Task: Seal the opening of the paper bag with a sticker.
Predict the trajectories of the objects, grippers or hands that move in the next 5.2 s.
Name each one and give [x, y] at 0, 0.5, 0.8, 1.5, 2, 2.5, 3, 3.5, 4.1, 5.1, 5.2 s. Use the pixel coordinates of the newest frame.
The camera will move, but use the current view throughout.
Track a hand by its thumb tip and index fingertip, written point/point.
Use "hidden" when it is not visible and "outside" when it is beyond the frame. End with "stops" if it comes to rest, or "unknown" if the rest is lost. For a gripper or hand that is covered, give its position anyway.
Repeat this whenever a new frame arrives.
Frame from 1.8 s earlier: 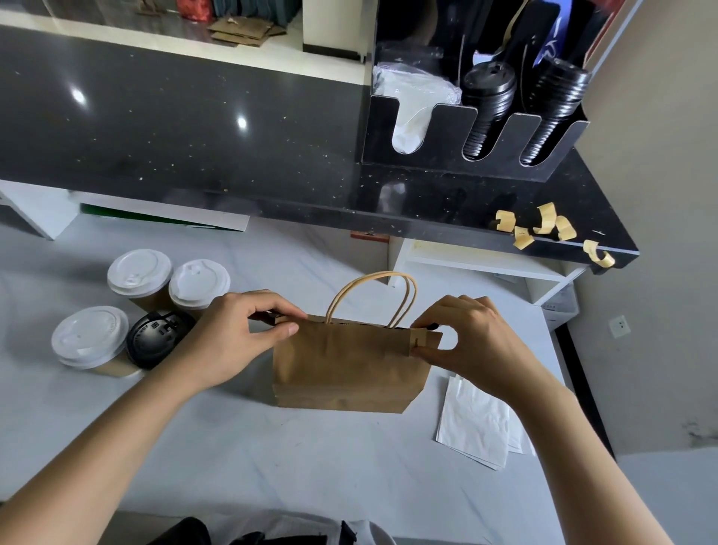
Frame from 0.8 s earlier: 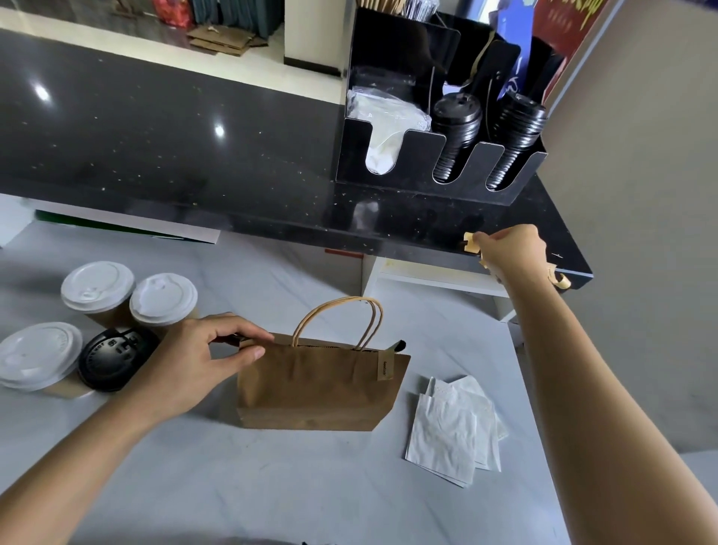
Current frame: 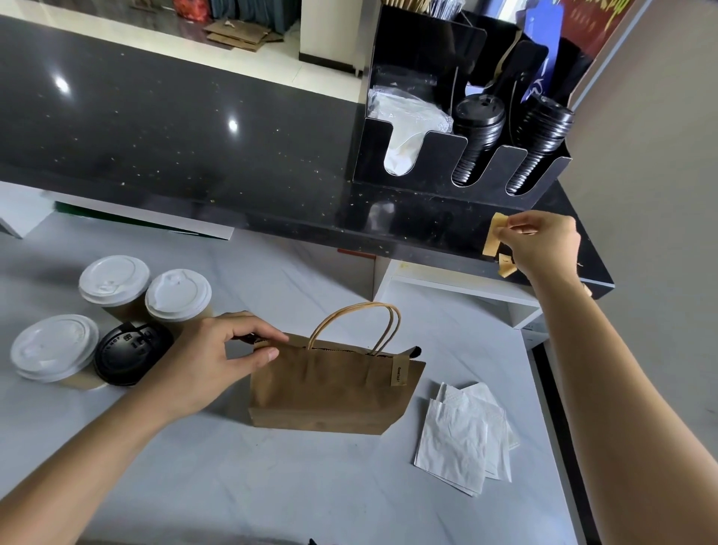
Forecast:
brown paper bag with sticker seals: [331, 385] [329, 389] [327, 395] [289, 394] [308, 390] [310, 390] [310, 388] [319, 384] [322, 386] [324, 395] [326, 394]
tan sticker: [495, 234] [483, 208] [447, 210] [271, 297] [270, 340] [272, 338] [273, 345] [270, 360] stops
left hand: [274, 356]/[285, 345] [273, 356]/[283, 340] [267, 360]/[282, 335] [264, 352]/[264, 327] [264, 356]/[261, 325] [263, 358]/[267, 336] [264, 354]/[283, 336] [266, 354]/[287, 342] [275, 365]/[287, 346] [280, 368]/[289, 345] [282, 374]/[290, 346]
right hand: [501, 228]/[503, 224] [478, 210]/[485, 208] [448, 215]/[452, 215] [279, 332]/[269, 324] [272, 358]/[268, 350] [276, 357]/[271, 340] [279, 360]/[271, 345] [286, 378]/[274, 373] [277, 376]/[294, 390] [408, 386]/[416, 387] [425, 387]/[437, 382]

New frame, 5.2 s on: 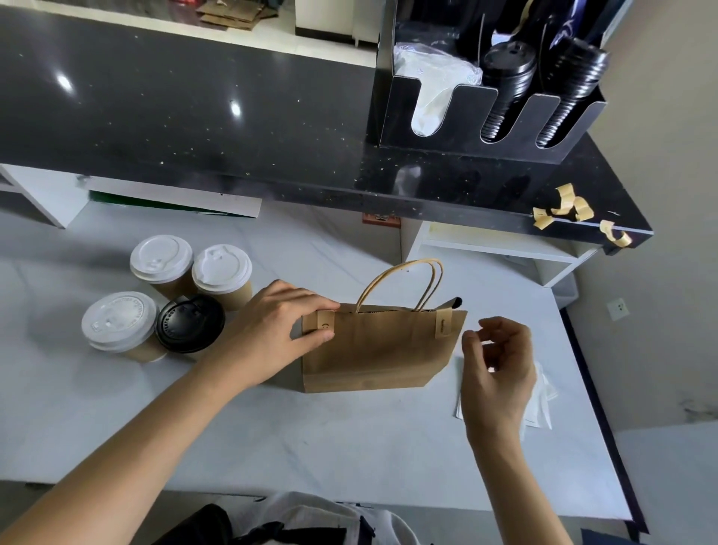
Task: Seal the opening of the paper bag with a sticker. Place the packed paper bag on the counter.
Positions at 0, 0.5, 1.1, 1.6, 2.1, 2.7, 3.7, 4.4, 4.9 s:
brown paper bag with sticker seals: [377, 348] [381, 348] [389, 327] [290, 332] outside outside outside hidden outside
tan sticker: [325, 321] [325, 317] [322, 277] [168, 286] outside hidden hidden hidden hidden
left hand: [335, 332]/[338, 307] [336, 363]/[295, 299] [351, 381]/[297, 312] [261, 411]/[146, 343] outside unknown
right hand: [472, 337]/[484, 330] [430, 359]/[443, 328] [424, 350]/[462, 296] [349, 335]/[378, 256] [82, 444]/[117, 321] outside outside outside outside

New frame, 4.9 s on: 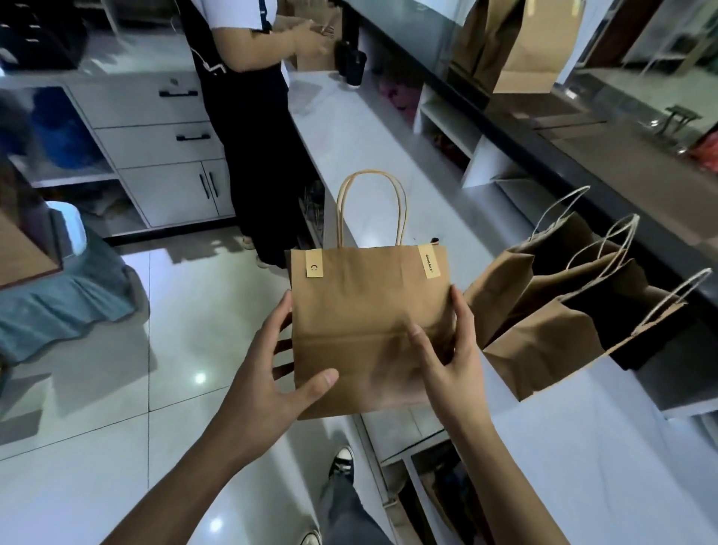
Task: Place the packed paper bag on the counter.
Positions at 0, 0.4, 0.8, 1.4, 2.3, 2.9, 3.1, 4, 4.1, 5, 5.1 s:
brown paper bag with sticker seals: [370, 330] [387, 253] [411, 192] [437, 127] [548, 80] [556, 82] [556, 79] stops
tan sticker: [314, 264] [358, 174] [397, 111] [421, 41] outside [564, 20] [565, 20] [566, 16] stops
left hand: [335, 371]/[290, 289] [372, 257]/[337, 194] [401, 189]/[375, 136] [425, 117]/[404, 68] [534, 82]/[531, 24] [550, 90]/[551, 38] [551, 89]/[551, 39] [552, 90]/[553, 40] [552, 90]/[553, 41] [561, 99]/[565, 54] [567, 102]/[572, 57]
right hand: [412, 323]/[452, 283] [428, 236]/[463, 211] [451, 173]/[485, 152] [480, 100]/[510, 83] [603, 54]/[616, 62] [606, 62]/[609, 61] [604, 59]/[610, 60] [592, 60]/[599, 64] [593, 59]/[601, 63] [610, 70]/[625, 66] [623, 73]/[640, 69]

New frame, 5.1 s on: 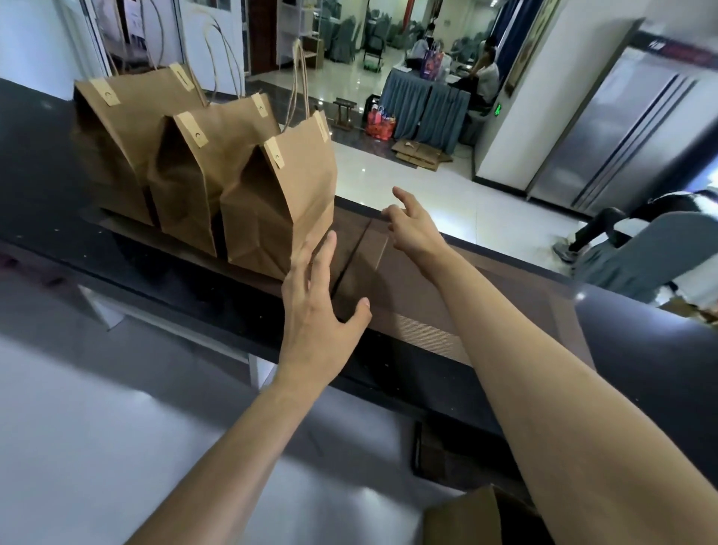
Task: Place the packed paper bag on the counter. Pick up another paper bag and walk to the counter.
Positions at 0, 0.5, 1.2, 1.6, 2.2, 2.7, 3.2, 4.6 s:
open brown paper bag with cup tray: [477, 519] [477, 519] [477, 519] [477, 519] outside outside outside outside
left hand: [365, 300]/[330, 233] [462, 375]/[444, 293] [520, 505]/[539, 444] [514, 525]/[538, 470] [476, 523]/[518, 489] [451, 534]/[501, 518] outside/[468, 522] outside
right hand: [389, 210]/[394, 191] [518, 259]/[522, 233] outside outside outside outside outside unknown

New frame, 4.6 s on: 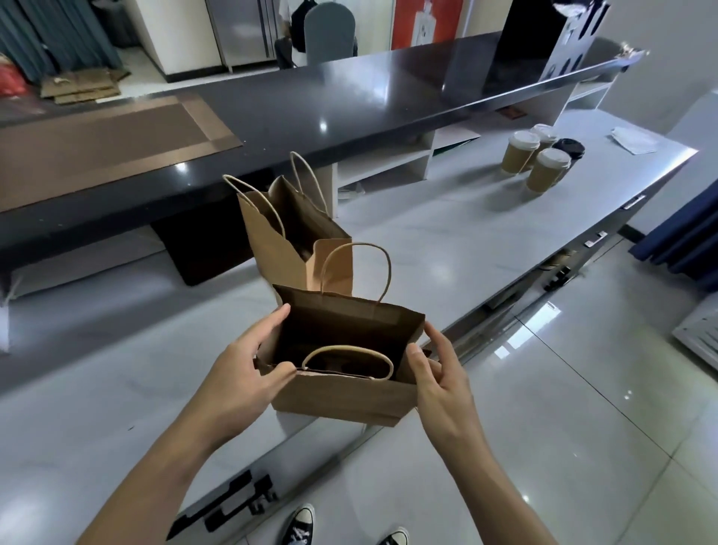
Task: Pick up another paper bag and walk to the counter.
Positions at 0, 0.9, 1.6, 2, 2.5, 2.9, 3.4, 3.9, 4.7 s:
open brown paper bag with cup tray: [346, 360] [536, 330] [606, 249] [633, 232] [664, 212] [652, 194] [630, 171] [616, 166] [623, 163]
left hand: [289, 361]/[292, 300] [519, 313]/[516, 257] [595, 220]/[596, 182] [640, 197]/[626, 169] [678, 190]/[659, 158] [648, 185]/[638, 151] [637, 167]/[619, 137] [630, 162]/[606, 131] [642, 151]/[613, 143]
right hand: [416, 344]/[423, 315] [662, 327]/[647, 307] [714, 237]/[709, 227] outside outside outside/[710, 154] [681, 134]/[667, 130] [654, 133]/[644, 125] [639, 123]/[626, 123]

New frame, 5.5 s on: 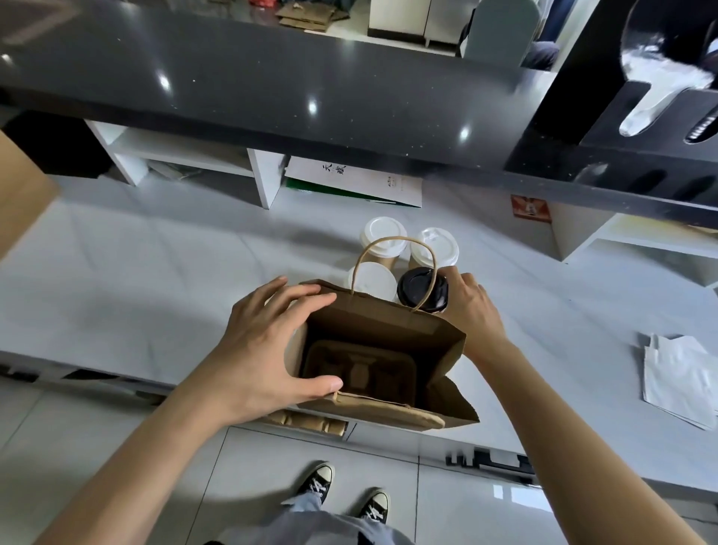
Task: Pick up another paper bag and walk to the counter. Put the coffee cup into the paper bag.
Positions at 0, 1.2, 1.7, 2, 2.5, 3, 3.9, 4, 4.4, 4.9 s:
open brown paper bag with cup tray: [376, 360] [380, 360] [380, 368] [381, 371] [365, 376] [369, 356] [373, 352] [374, 351] [373, 354] [380, 359]
coffee cup with black lid: [423, 290] [477, 247] [479, 156] [390, 242] [349, 340] [323, 348] [319, 355] [319, 353] [320, 354] [327, 356]
left hand: [338, 384]/[334, 294] [340, 383]/[334, 288] [341, 385]/[327, 275] [341, 387]/[323, 277] [340, 392]/[321, 262] [342, 391]/[320, 262] [342, 389]/[326, 267] [341, 389]/[327, 268] [340, 390]/[325, 269] [340, 392]/[332, 273]
right hand: [410, 313]/[439, 275] [468, 259]/[513, 212] [525, 175]/[568, 97] [408, 293]/[435, 186] [348, 378]/[337, 293] [339, 378]/[315, 312] [335, 371]/[311, 324] [334, 373]/[310, 322] [339, 376]/[320, 315] [416, 328]/[407, 290]

